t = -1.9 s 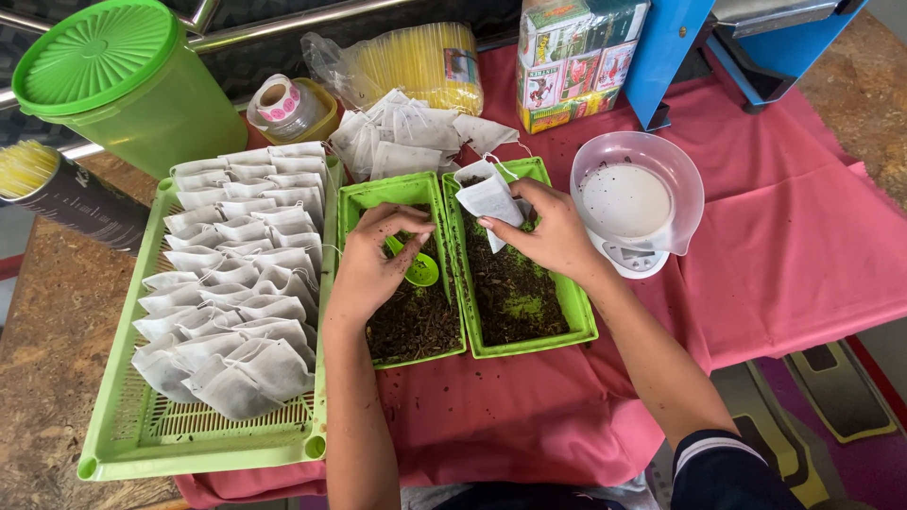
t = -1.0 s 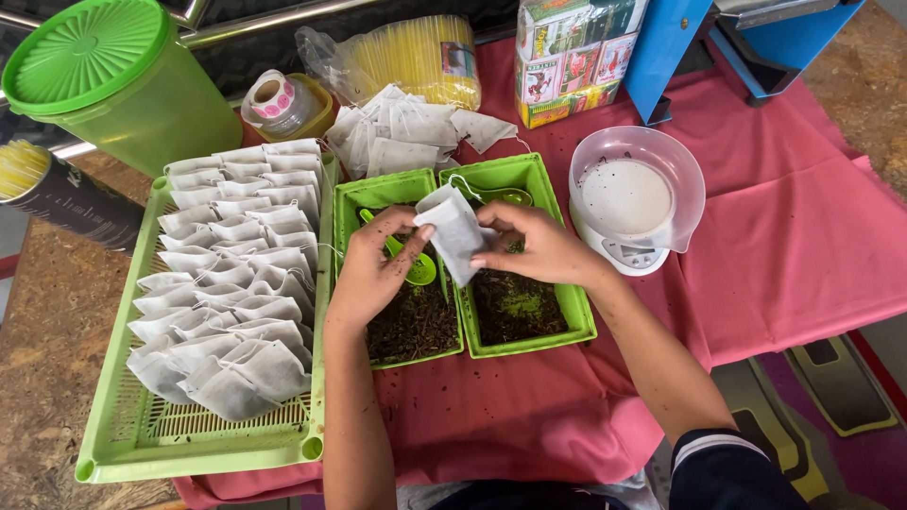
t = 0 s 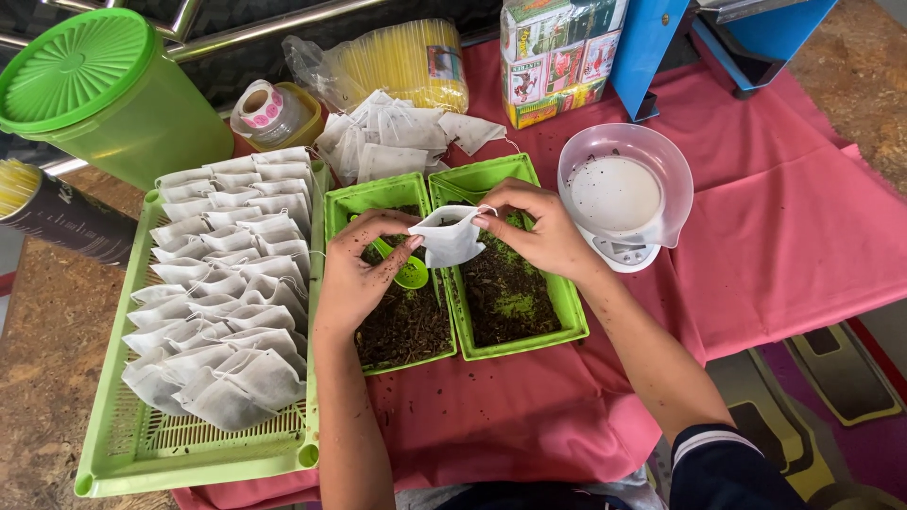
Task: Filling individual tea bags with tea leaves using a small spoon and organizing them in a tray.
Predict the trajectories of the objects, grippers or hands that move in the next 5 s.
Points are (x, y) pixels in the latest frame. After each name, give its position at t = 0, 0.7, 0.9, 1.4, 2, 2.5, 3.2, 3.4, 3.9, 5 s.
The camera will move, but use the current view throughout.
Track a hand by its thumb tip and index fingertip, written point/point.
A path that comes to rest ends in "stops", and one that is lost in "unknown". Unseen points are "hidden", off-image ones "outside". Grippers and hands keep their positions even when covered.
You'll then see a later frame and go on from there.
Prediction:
white tea bag with string: (449, 237) (448, 234) (453, 232) (451, 233) (445, 209) (443, 200) (443, 199) (455, 244) (450, 253) (424, 232)
left hand: (418, 237)/(418, 231) (416, 235)/(413, 236) (417, 236)/(418, 233) (416, 235)/(417, 231) (411, 235)/(409, 235) (416, 239)/(414, 237) (416, 238)/(411, 238) (419, 239)/(413, 240) (426, 243)/(423, 240) (392, 225)/(391, 217)
right hand: (478, 221)/(473, 213) (481, 218)/(475, 212) (487, 214)/(480, 209) (485, 216)/(476, 208) (486, 218)/(474, 212) (486, 225)/(488, 224) (487, 224)/(484, 223) (484, 222)/(479, 220) (474, 230)/(468, 226) (471, 224)/(465, 216)

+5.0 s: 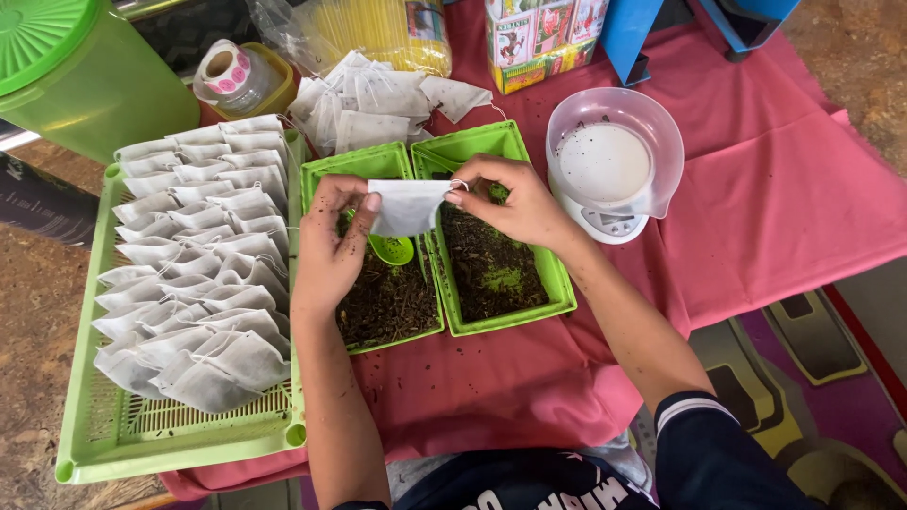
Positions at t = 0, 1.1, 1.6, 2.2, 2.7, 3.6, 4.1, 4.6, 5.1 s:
white tea bag with string: (407, 205) (283, 172) (317, 187) (268, 198) (326, 220) (326, 228) (316, 236) (364, 222) (408, 217)
bright green plastic scoop: (380, 241) (350, 206) (360, 259) (400, 185) (412, 134) (370, 120) (389, 247) (351, 224) (351, 224)
left hand: (372, 198)/(370, 191) (306, 173)/(265, 150) (345, 184)/(310, 169) (259, 178)/(290, 181) (269, 211)/(330, 191) (266, 212)/(335, 195) (248, 212)/(293, 189) (305, 204)/(360, 182) (392, 194)/(383, 206)
right hand: (456, 197)/(449, 189) (349, 194)/(335, 167) (350, 255)/(353, 254) (405, 152)/(410, 157) (412, 89)/(429, 91) (385, 84)/(396, 94) (377, 231)/(369, 198) (383, 193)/(377, 187) (431, 188)/(426, 184)

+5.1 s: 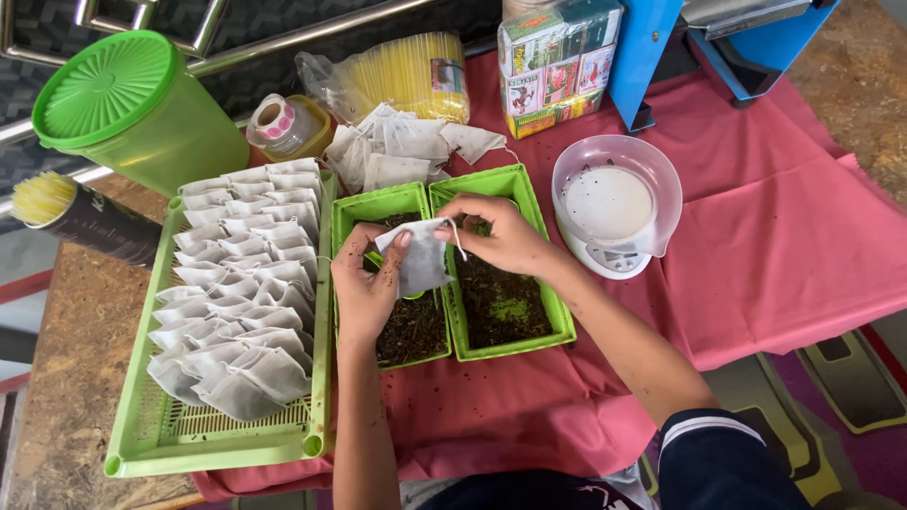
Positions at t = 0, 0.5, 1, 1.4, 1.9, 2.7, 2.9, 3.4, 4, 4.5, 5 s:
white tea bag with string: (418, 255) (467, 234) (463, 249) (465, 225) (456, 211) (452, 223) (446, 222) (453, 231) (451, 217) (455, 222) (446, 219)
left hand: (404, 235)/(397, 245) (455, 235)/(448, 233) (447, 242)/(440, 241) (466, 251)/(452, 240) (461, 255)/(408, 195) (457, 264)/(444, 215) (452, 263)/(429, 206) (450, 262)/(442, 210) (460, 256)/(400, 191) (443, 241)/(428, 205) (444, 239)/(430, 212)
right hand: (439, 230)/(435, 226) (477, 220)/(480, 218) (473, 258)/(459, 227) (474, 241)/(467, 213) (475, 242)/(467, 215) (468, 257)/(462, 201) (468, 272)/(468, 183) (469, 262)/(452, 208) (472, 241)/(467, 211) (469, 254)/(456, 227) (474, 238)/(466, 226)

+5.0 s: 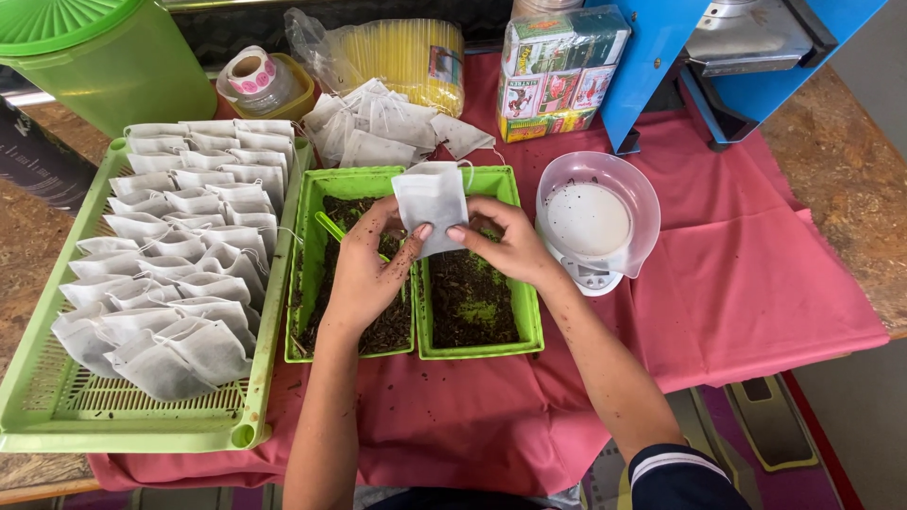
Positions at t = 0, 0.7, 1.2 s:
right hand: (456, 232)/(450, 218) (488, 237)/(511, 180) (615, 315)/(617, 286)

